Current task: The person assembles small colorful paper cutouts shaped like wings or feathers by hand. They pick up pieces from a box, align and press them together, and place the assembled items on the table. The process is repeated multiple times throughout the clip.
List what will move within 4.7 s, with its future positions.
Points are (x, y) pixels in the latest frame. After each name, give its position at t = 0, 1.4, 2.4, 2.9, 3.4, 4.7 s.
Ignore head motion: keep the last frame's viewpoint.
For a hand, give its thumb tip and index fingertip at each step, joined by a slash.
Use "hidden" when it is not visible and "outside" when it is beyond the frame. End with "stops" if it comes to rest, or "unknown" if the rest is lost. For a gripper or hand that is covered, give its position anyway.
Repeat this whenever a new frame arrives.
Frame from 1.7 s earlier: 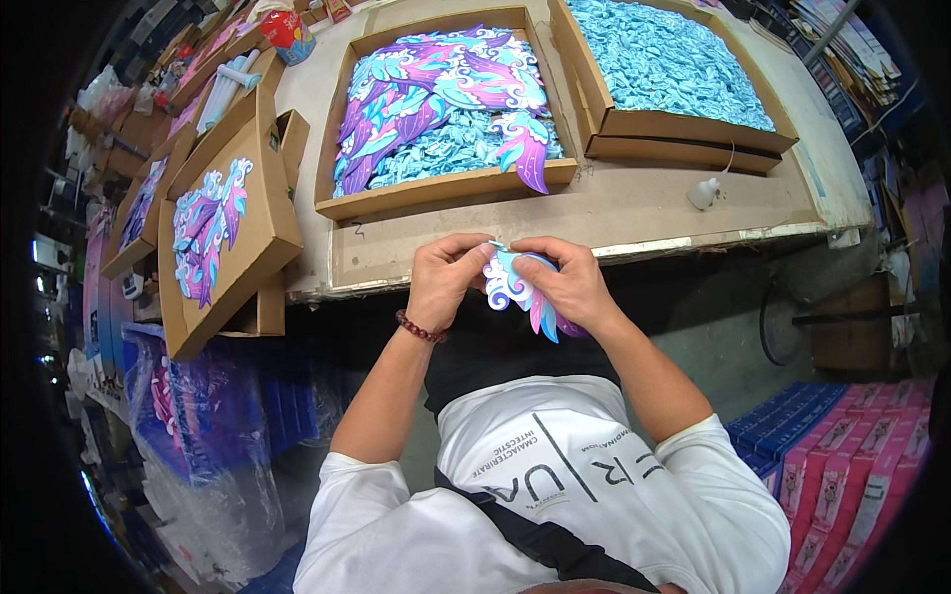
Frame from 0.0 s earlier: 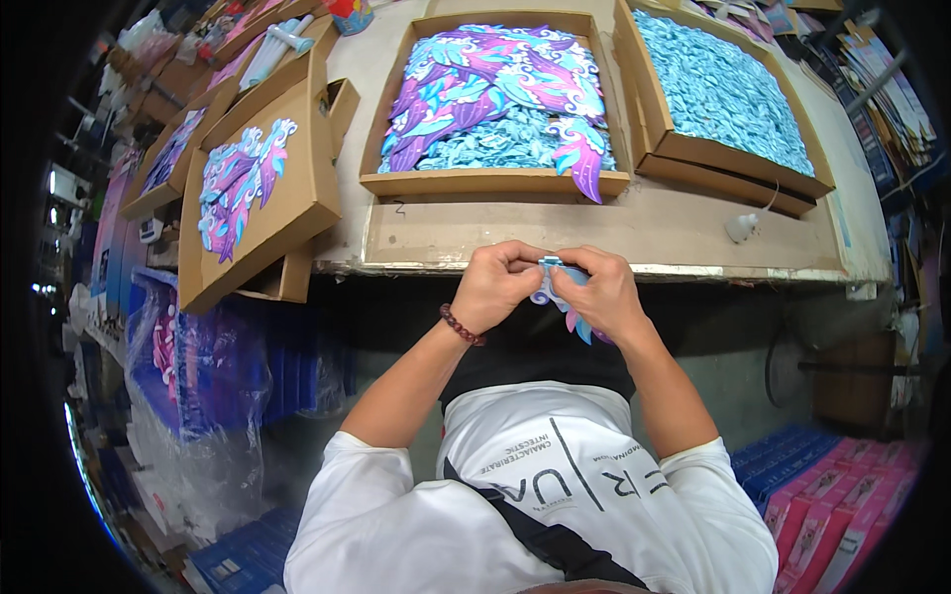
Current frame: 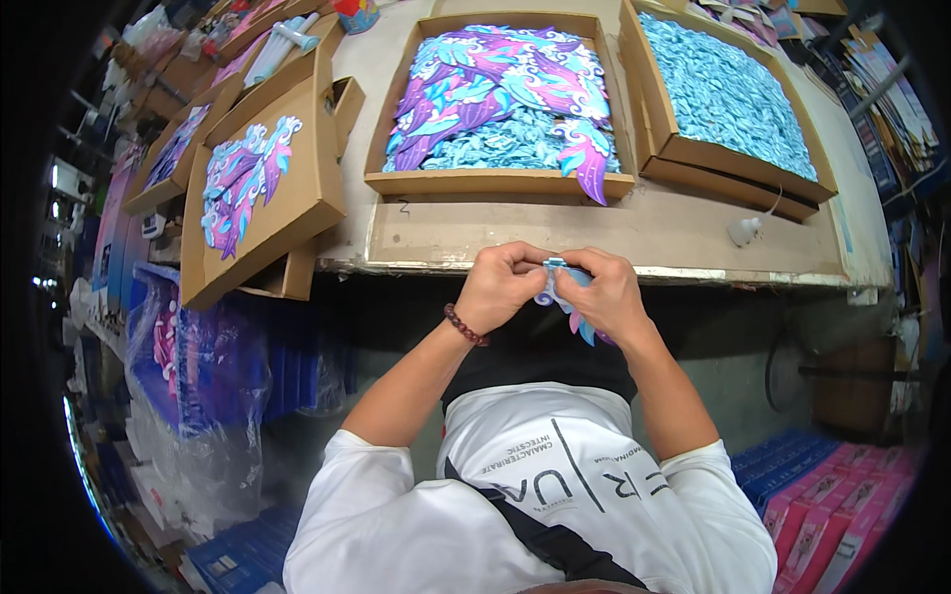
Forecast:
purple and blue wing cutout: (571, 300) (578, 312) (579, 322) (581, 315) (581, 315) (580, 151)
left hand: (543, 272)/(551, 260) (555, 278)/(560, 264) (563, 284)/(563, 273) (557, 276)/(564, 260) (556, 276)/(564, 265) (516, 114)/(528, 110)
right hand: (560, 272)/(562, 259) (578, 283)/(577, 274) (572, 282)/(580, 280) (579, 276)/(580, 272) (579, 276)/(580, 274) (633, 225)/(627, 217)

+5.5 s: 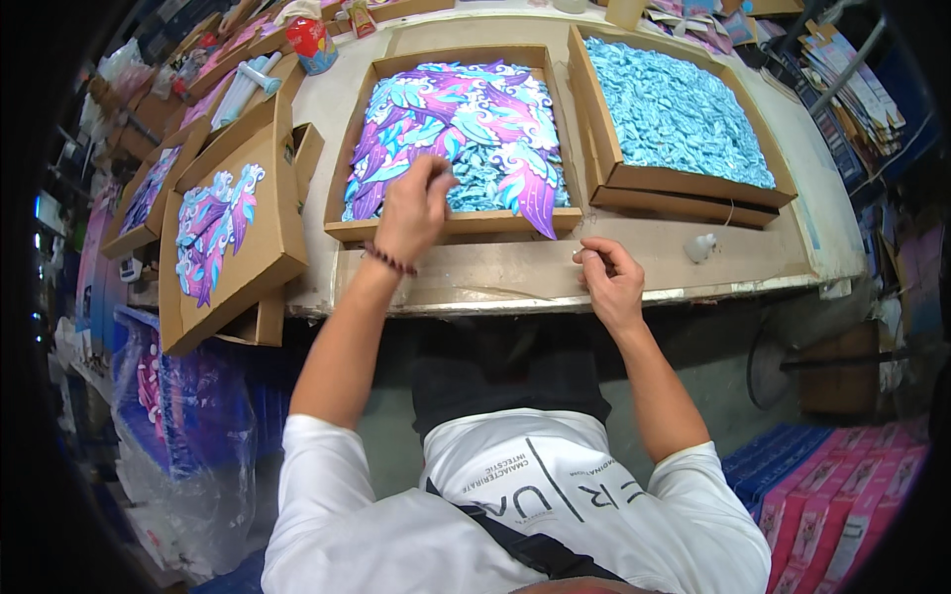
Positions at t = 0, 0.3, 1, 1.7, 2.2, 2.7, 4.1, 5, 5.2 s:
purple and blue wing cutout: hidden hidden hidden hidden (538, 114) (516, 79) (518, 315) (506, 312) (509, 314)
small light blue plastic clip: (447, 172) (459, 258) (465, 262) hidden hidden hidden (462, 253) (478, 282) hidden
left hand: (447, 179)/(445, 173) (457, 256)/(461, 243) (464, 264)/(464, 253) (469, 264)/(468, 252) (484, 265)/(481, 253) (486, 267)/(483, 252) (448, 250)/(453, 239) (467, 275)/(481, 278) (472, 286)/(483, 285)
right hand: (586, 249)/(579, 240) (525, 119)/(522, 108) (539, 139)/(541, 127) (527, 143)/(529, 105) (535, 105)/(539, 88) (527, 62)/(528, 45) (508, 301)/(509, 253) (497, 302)/(500, 283) (498, 300)/(502, 283)

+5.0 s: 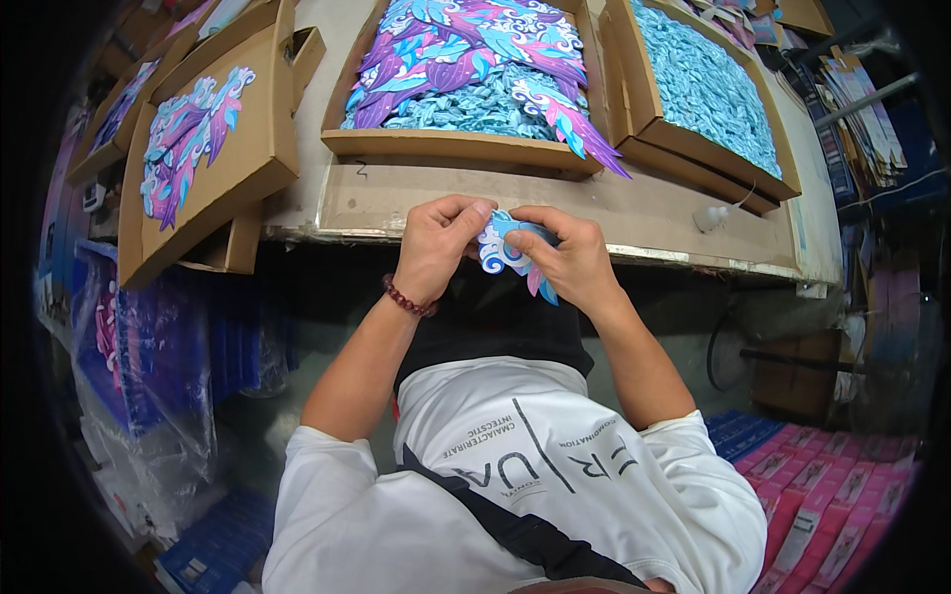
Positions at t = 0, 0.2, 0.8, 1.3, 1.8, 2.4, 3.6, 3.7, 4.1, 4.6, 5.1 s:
small light blue plastic clip: (492, 214) hidden hidden hidden hidden hidden (501, 229) (501, 231) (503, 235) (506, 239) (498, 231)
left hand: (483, 204)/(494, 209) (486, 216)/(495, 217) (488, 231)/(493, 220) (484, 232)/(492, 220) (470, 220)/(479, 213) (467, 217)/(480, 213) (492, 239)/(499, 224) stops
right hand: (511, 237)/(514, 218) (513, 236)/(517, 218) (516, 239)/(518, 219) (516, 247)/(518, 223) (519, 248)/(522, 225) (563, 207)/(538, 206) (521, 245)/(513, 234) (519, 242)/(512, 233) (512, 243)/(510, 234) (507, 243)/(515, 237) (517, 242)/(508, 235)

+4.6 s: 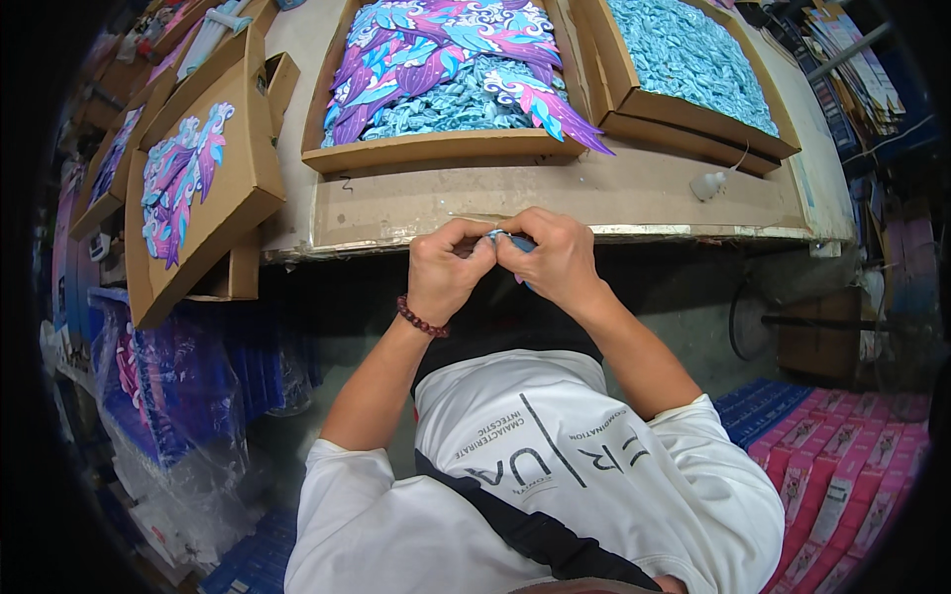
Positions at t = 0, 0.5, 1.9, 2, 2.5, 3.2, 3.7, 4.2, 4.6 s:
purple and blue wing cutout: (514, 245) (511, 247) (512, 248) (512, 249) (512, 245) (523, 264) (516, 258) (507, 275) (508, 271)
left hand: (487, 239)/(490, 225) (486, 235)/(487, 220) (488, 237)/(494, 224) (489, 237)/(495, 224) (486, 234)/(493, 219) (477, 220)/(495, 216) (484, 222)/(496, 223) (494, 253)/(486, 251) (494, 246)/(501, 238)
right hand: (498, 237)/(505, 230) (507, 235)/(498, 229) (510, 236)/(513, 234) (510, 239)/(515, 236) (507, 236)/(512, 228) (513, 228)/(508, 225) (511, 237)/(510, 228) (508, 264)/(510, 253) (515, 251)/(521, 247)

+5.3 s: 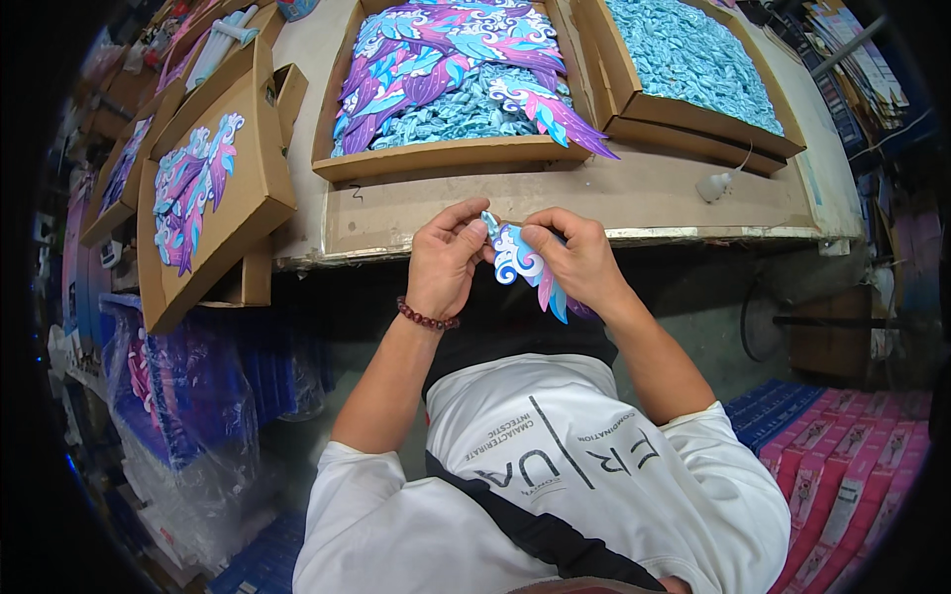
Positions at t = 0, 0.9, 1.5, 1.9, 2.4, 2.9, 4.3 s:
small light blue plastic clip: (489, 221) (509, 234) (511, 234) (513, 233) (505, 229) stops
left hand: (481, 226)/(484, 207) (499, 240)/(503, 226) (497, 241)/(500, 227) (502, 241)/(503, 226) (505, 234)/(502, 223) (498, 237)/(500, 221) (492, 234)/(495, 220)

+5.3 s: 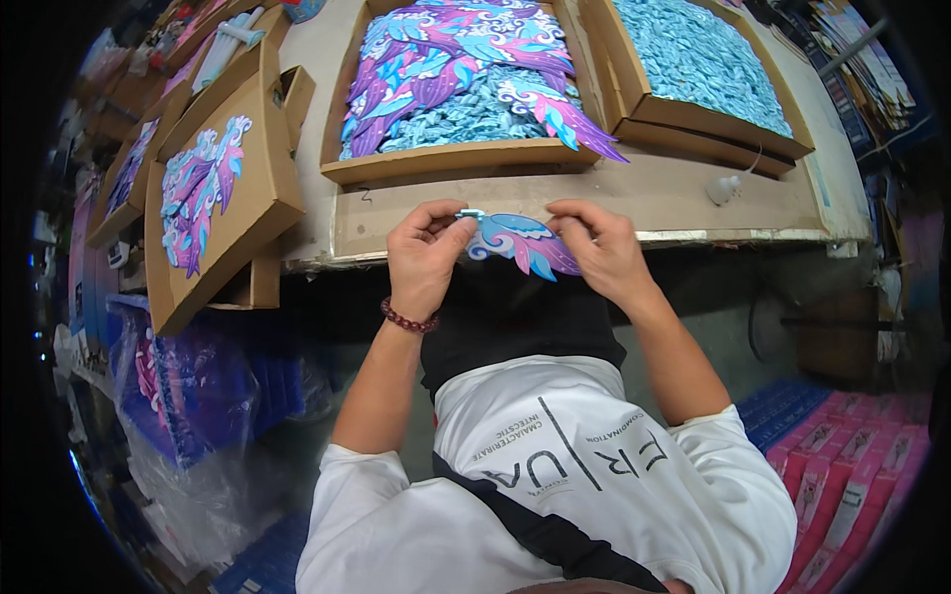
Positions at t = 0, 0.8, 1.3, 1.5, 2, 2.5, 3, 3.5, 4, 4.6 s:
purple and blue wing cutout: (520, 244) (516, 260) (515, 262) (512, 263) (517, 260) (505, 260) (504, 251) (502, 254) stops
small stack of wing cutouts: (560, 119) (560, 119) (560, 119) (560, 119) (544, 105) (548, 112) (550, 116) (547, 213) (546, 215) (542, 223)
small light blue plastic clip: (470, 214) (469, 220) (469, 218) (463, 219) (467, 226) (458, 228) (439, 215) (439, 219) stops
right hand: (564, 218)/(550, 210) (547, 246)/(538, 236) (546, 245)/(536, 236) (544, 242)/(534, 237) (542, 111)/(568, 126) (550, 103)/(557, 66) (550, 96)/(554, 62) (538, 212)/(535, 174) (536, 214)/(532, 175) (539, 223)/(538, 182)

